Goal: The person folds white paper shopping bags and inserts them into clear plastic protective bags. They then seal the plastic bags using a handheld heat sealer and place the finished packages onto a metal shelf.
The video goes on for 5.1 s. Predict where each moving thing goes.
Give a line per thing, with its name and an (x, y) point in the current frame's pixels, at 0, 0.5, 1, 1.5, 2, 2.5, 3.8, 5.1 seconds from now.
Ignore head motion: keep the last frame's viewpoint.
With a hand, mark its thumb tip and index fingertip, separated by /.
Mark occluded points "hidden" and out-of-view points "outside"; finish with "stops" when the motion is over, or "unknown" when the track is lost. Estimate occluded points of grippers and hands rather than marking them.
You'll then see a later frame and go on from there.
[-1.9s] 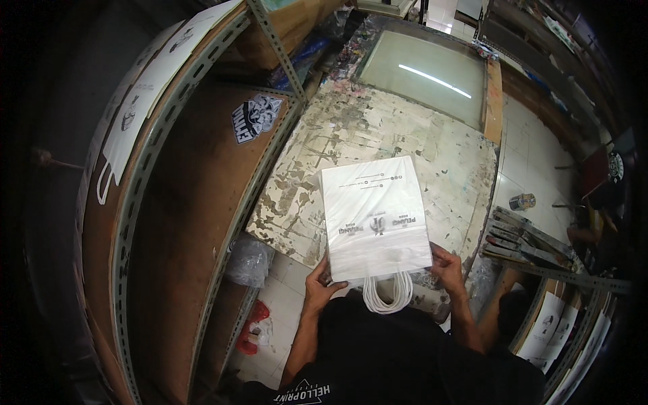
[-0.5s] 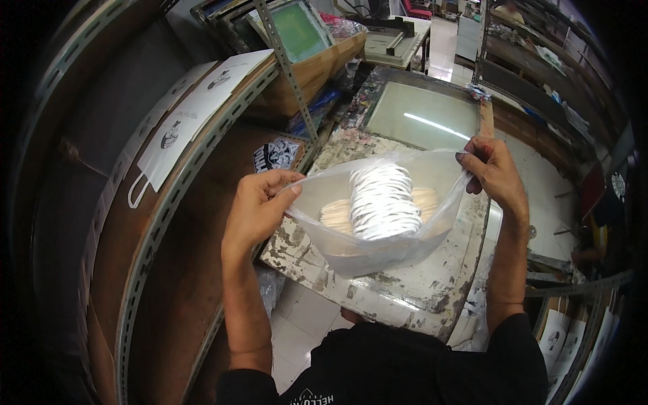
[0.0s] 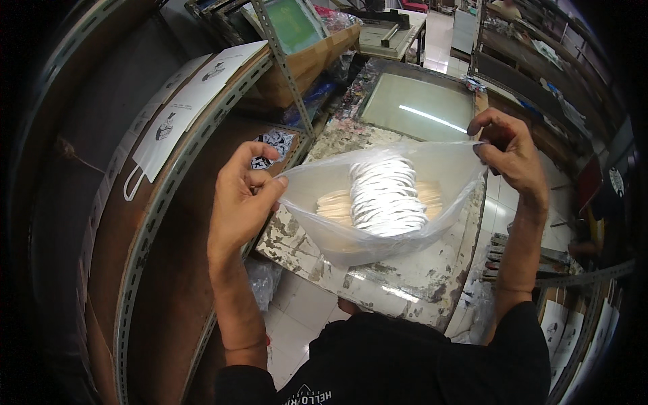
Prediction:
left hand: (285, 183)/(280, 161) (324, 251)/(291, 165) (311, 198)/(316, 196) (298, 199)/(295, 190) (245, 249)/(250, 237) (346, 302)/(350, 304) (474, 215)/(453, 191) (470, 211)/(453, 193)
right hand: (481, 153)/(471, 136) (462, 199)/(460, 122) (437, 173)/(435, 167) (450, 177)/(436, 153) (462, 237)/(459, 226) (490, 328)/(488, 326) (463, 211)/(465, 207) (501, 195)/(500, 191)

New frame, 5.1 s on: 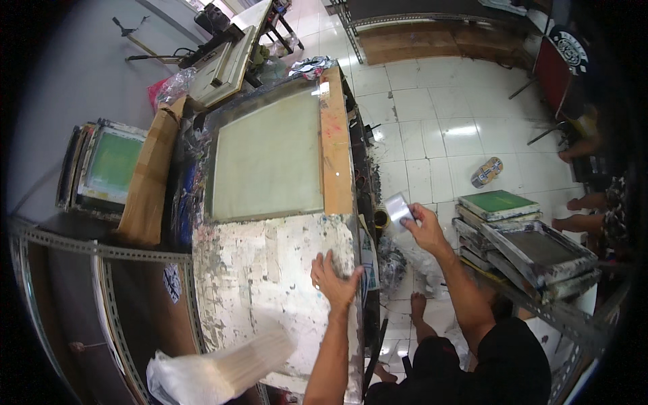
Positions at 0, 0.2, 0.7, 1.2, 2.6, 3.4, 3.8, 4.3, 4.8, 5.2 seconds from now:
roll of clear tape: (398, 210) (394, 292) outside outside outside outside (305, 385) (297, 403) stops
strip of clear tape: hidden hidden hidden outside outside hidden hidden hidden outside (211, 402)
left hand: (359, 266)/(329, 253) (333, 286)/(345, 269) (308, 401)/(308, 399) outside outside unknown
right hand: (402, 221)/(401, 212) (400, 296)/(400, 285) outside outside outside unknown

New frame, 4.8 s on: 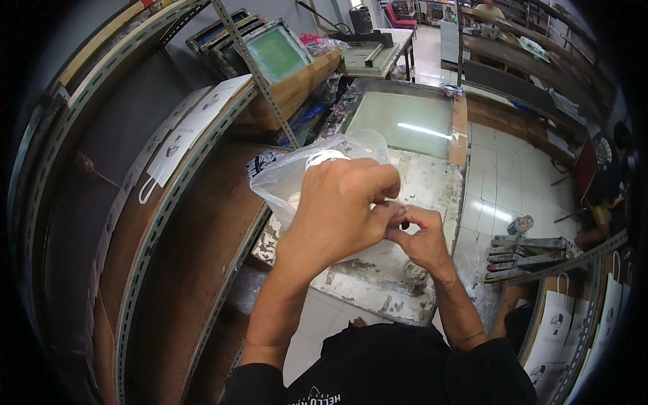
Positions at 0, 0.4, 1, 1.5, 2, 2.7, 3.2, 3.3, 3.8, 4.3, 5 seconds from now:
stack of white paper bags in clear plastic bag: (294, 184) (294, 184) (294, 184) (294, 184) (294, 184) (343, 207) (339, 211) (339, 210) (338, 224) (337, 234) (336, 228)
strip of clear tape: (396, 219) (401, 188) hidden hidden (408, 172) (404, 184) (396, 167) (392, 161) (374, 170) (375, 192) (383, 194)
left hand: (388, 204)/(382, 195) (395, 183)/(393, 176) (389, 170)/(383, 162) (406, 155)/(402, 150) (410, 168)/(415, 142) (384, 168)/(385, 171) (359, 170)/(349, 155) (353, 175)/(345, 159) (375, 205)/(350, 177) (362, 219)/(348, 184) (370, 239)/(354, 198)
right hand: (384, 235)/(388, 223) (377, 202)/(385, 186) (367, 206)/(381, 159) (375, 227)/(388, 171) (397, 192)/(399, 184) (399, 194)/(402, 184) (395, 168)/(394, 164) (391, 161)/(389, 158) (372, 168)/(371, 160) (378, 221)/(371, 168) (380, 216)/(379, 182)

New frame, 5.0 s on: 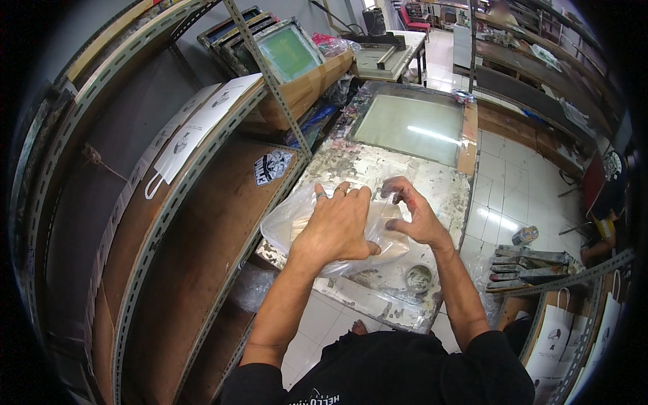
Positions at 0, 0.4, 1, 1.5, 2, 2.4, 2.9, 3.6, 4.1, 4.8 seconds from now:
stack of white paper bags in clear plastic bag: (339, 235) (339, 236) (340, 239) (339, 239) (331, 226) (345, 216) (327, 224) (333, 221) (356, 228) (365, 235)
strip of clear tape: (389, 202) (386, 194) (371, 201) (374, 218) hidden hidden hidden hidden hidden hidden
left hand: (373, 247)/(359, 205) (373, 248)/(363, 214) (370, 245)/(364, 224) (367, 240)/(361, 217) (262, 270)/(235, 231) (337, 257)/(313, 213) (328, 241)/(311, 204) (331, 265)/(315, 216) (369, 247)/(337, 206) (360, 236)/(341, 210)
right hand: (384, 225)/(385, 190) (393, 191)/(386, 191) (368, 204)/(371, 211) (371, 231)/(363, 209) (377, 257)/(370, 189) (379, 237)/(375, 171) (337, 263)/(308, 200) (332, 231)/(328, 206) (362, 244)/(351, 217) (348, 207)/(350, 192)

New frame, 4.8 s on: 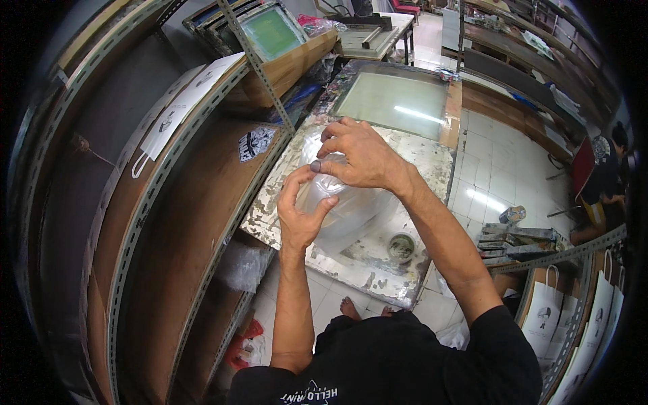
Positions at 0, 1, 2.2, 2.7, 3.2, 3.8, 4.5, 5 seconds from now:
roll of clear tape: (401, 248) (390, 265) (372, 282) (399, 271) (423, 362) (417, 302) (396, 270) (396, 270)
strip of clear tape: hidden hidden (318, 272) (313, 277) hidden hidden hidden (243, 241)
left hand: (335, 198)/(316, 174) (351, 292)/(349, 265) (289, 260)/(283, 259) (258, 259)/(253, 259) (142, 388)/(140, 369) (129, 355)/(133, 344) (122, 232)/(129, 220) (204, 198)/(199, 197)
right hand: (322, 169)/(325, 155) (402, 284)/(399, 275) (374, 297)/(383, 263) (390, 282)/(395, 269) outside (405, 326)/(416, 332) (367, 277)/(388, 266) (310, 288)/(310, 288)

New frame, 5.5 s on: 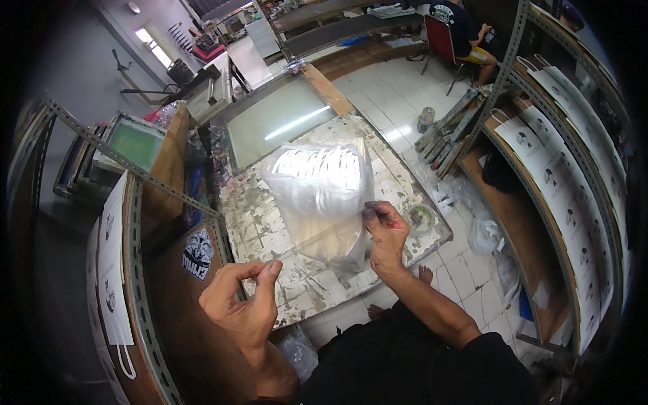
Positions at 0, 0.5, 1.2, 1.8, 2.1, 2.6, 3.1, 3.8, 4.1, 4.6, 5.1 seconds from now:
stack of white paper bags in clear plastic bag: (322, 200) (308, 212) (327, 219) (341, 220) (339, 217) (335, 222) (354, 221) (347, 195) (344, 195) (332, 203) (312, 250)
strip of clear tape: (322, 236) (298, 238) (285, 227) (300, 208) (289, 224) (301, 206) (332, 192) hidden hidden hidden hidden
left hand: (268, 265)/(261, 271) (268, 255)/(260, 258) (266, 231)/(261, 235) (282, 208)/(277, 208) (271, 225)/(264, 227) (284, 203)/(279, 203) (342, 188)/(341, 179) (374, 232)/(297, 199) (370, 232)/(305, 200) (361, 237)/(291, 220) (314, 329)/(318, 292)
right hand: (363, 213)/(367, 207) (298, 178)/(272, 139) (384, 213)/(293, 179) (382, 213)/(328, 197) (344, 204)/(337, 195) (350, 202)/(350, 193) (354, 201)/(356, 192) (344, 197)/(308, 166) (394, 211)/(298, 152) (353, 198)/(283, 181) (301, 142)/(274, 122)

